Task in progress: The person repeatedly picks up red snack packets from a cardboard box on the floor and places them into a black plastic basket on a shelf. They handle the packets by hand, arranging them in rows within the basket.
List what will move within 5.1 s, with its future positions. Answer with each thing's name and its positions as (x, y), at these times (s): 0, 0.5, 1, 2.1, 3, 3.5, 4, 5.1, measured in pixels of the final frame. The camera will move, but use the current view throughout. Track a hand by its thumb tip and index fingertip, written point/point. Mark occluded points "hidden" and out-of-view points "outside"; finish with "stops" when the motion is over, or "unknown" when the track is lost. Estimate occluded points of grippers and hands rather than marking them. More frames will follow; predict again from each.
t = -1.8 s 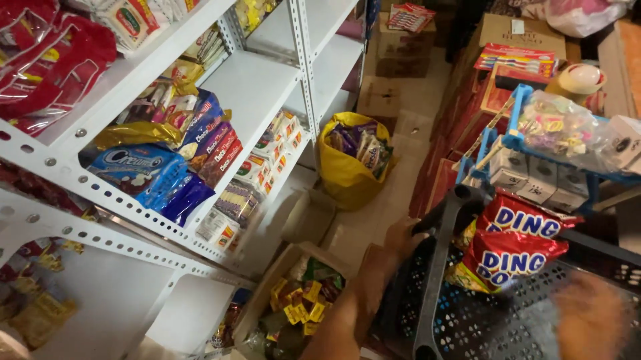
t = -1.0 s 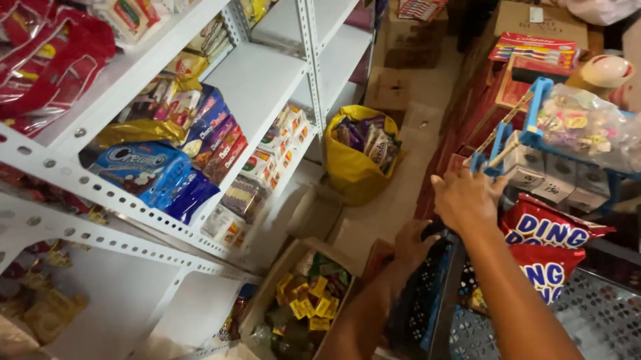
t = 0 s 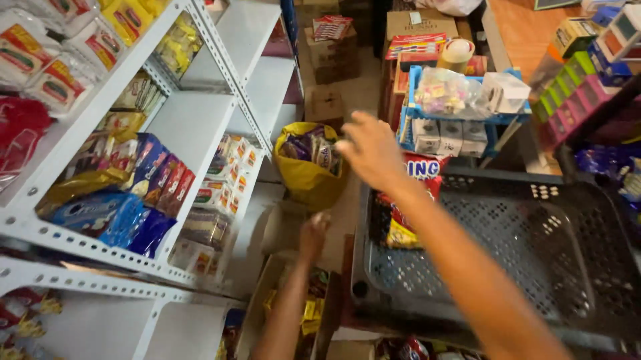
red Ding Dong snack packet: (409, 218) (425, 204) (417, 196) (425, 196) (413, 185) (417, 196) (400, 199) (400, 199)
left hand: (328, 214)/(326, 206) (413, 203)/(394, 195) (420, 203)/(410, 190) (419, 221)/(419, 181) (414, 221)/(410, 172) (434, 237)/(423, 187) outside outside
right hand: (341, 148)/(348, 129) (437, 239)/(441, 223) (420, 222)/(429, 211) (426, 228)/(450, 195) (428, 222)/(434, 203) (473, 250)/(472, 229) outside outside

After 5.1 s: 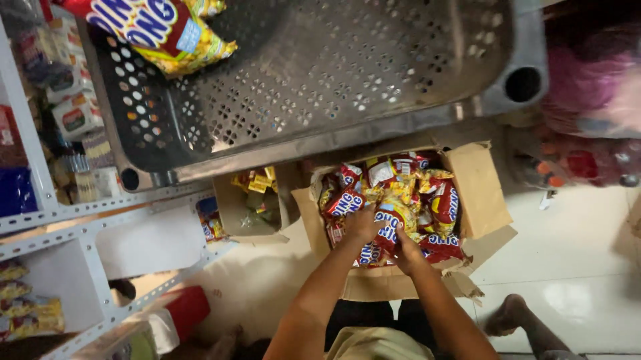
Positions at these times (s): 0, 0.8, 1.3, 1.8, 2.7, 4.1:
red Ding Dong snack packet: (391, 222) (401, 290) (340, 291) (321, 266) outside (84, 117)
left hand: (389, 224)/(374, 203) (367, 246)/(347, 201) (338, 274)/(340, 246) (310, 267)/(309, 231) (302, 358)/(275, 278) (127, 114)/(108, 92)
right hand: (397, 225)/(386, 230) (419, 290)/(416, 260) (413, 241)/(410, 211) (384, 222)/(384, 211) (355, 261)/(356, 245) (162, 103)/(162, 68)

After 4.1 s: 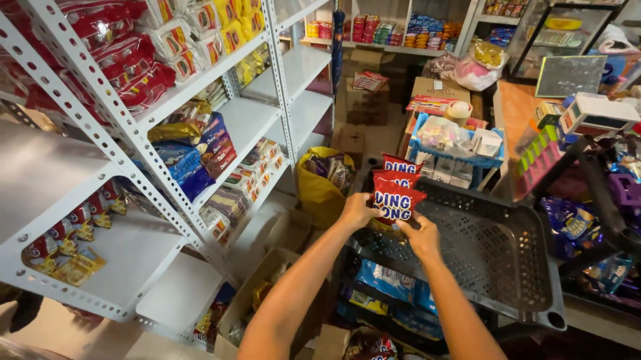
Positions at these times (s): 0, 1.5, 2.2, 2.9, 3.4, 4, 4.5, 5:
red Ding Dong snack packet: (395, 206) (400, 211) (429, 224) stops
left hand: (383, 214)/(380, 201) (374, 213)/(362, 179) outside outside outside outside/(390, 356) outside outside
right hand: (398, 221)/(406, 211) (409, 234)/(416, 223) outside outside outside outside outside outside

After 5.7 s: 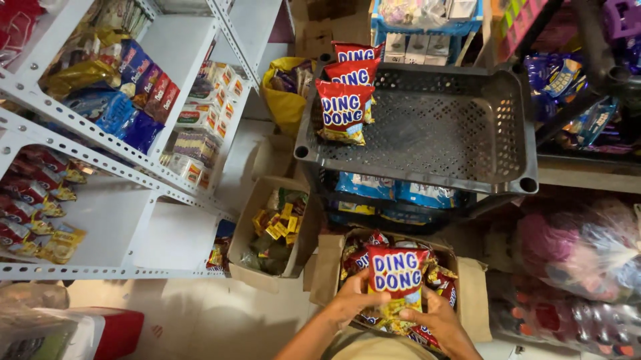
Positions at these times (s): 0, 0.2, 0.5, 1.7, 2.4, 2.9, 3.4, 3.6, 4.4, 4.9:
red Ding Dong snack packet: (398, 283) (393, 280) (400, 278) (374, 118) (349, 120) (346, 126) (345, 140) stops
left hand: (388, 297)/(384, 270) (388, 289)/(386, 274) (391, 282)/(393, 271) (350, 126)/(342, 107) (323, 129)/(318, 111) (326, 144)/(296, 106) (343, 231)/(331, 201) (361, 285)/(367, 264) (345, 354)/(347, 341) outside
right hand: (401, 312)/(402, 285) (405, 302)/(407, 281) (411, 290)/(406, 283) (396, 128)/(398, 121) (360, 132)/(364, 128) (359, 142)/(374, 122) (388, 209)/(397, 191) (394, 243)/(400, 229) outside/(396, 357) (363, 329)/(346, 309)

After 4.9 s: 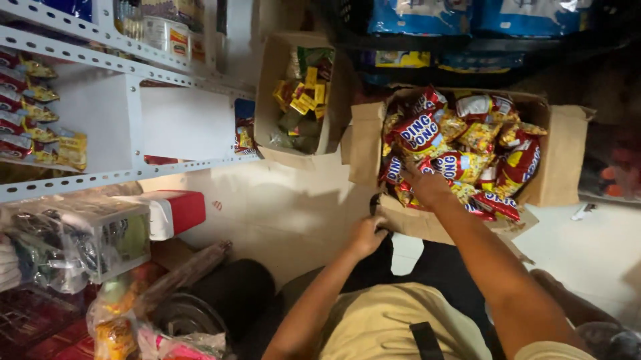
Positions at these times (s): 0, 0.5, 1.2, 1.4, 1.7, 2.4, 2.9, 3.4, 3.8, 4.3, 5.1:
red Ding Dong snack packet: (421, 178) (424, 178) (454, 206) (468, 205) (459, 186) (425, 206) (422, 170) (502, 51) outside outside outside
left hand: (387, 233)/(387, 224) (375, 229)/(375, 219) (449, 231)/(436, 169) (461, 226)/(452, 179) (456, 203)/(448, 172) (415, 194)/(416, 173) (414, 176)/(416, 152) (480, 92)/(487, 56) outside outside outside
right hand: (419, 188)/(399, 169) (423, 190)/(421, 188) (457, 190)/(470, 187) (526, 182)/(537, 171) (521, 189)/(501, 171) (445, 203)/(448, 180) (432, 175)/(433, 161) (546, 48)/(544, 27) outside outside outside

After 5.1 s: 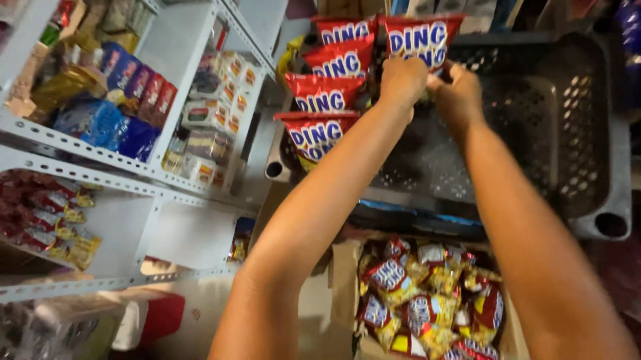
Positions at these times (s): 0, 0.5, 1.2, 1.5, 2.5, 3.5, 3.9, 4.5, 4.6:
red Ding Dong snack packet: (418, 46) (404, 48) (397, 96) hidden hidden hidden hidden hidden hidden
red Ding Dong snack packet: hidden hidden hidden hidden (449, 270) (396, 330) (377, 333) outside outside
left hand: (415, 61)/(414, 61) (417, 81)/(376, 67) (454, 118)/(444, 86) (444, 244)/(454, 217) (352, 346)/(359, 337) outside/(372, 313) (366, 359)/(357, 313) outside/(372, 357) outside/(370, 348)
right hand: (426, 74)/(429, 59) (422, 77)/(431, 56) (458, 117)/(459, 99) (468, 248)/(467, 228) (451, 273)/(456, 257) outside/(407, 348) outside/(394, 354) (380, 359)/(391, 342) outside/(390, 345)

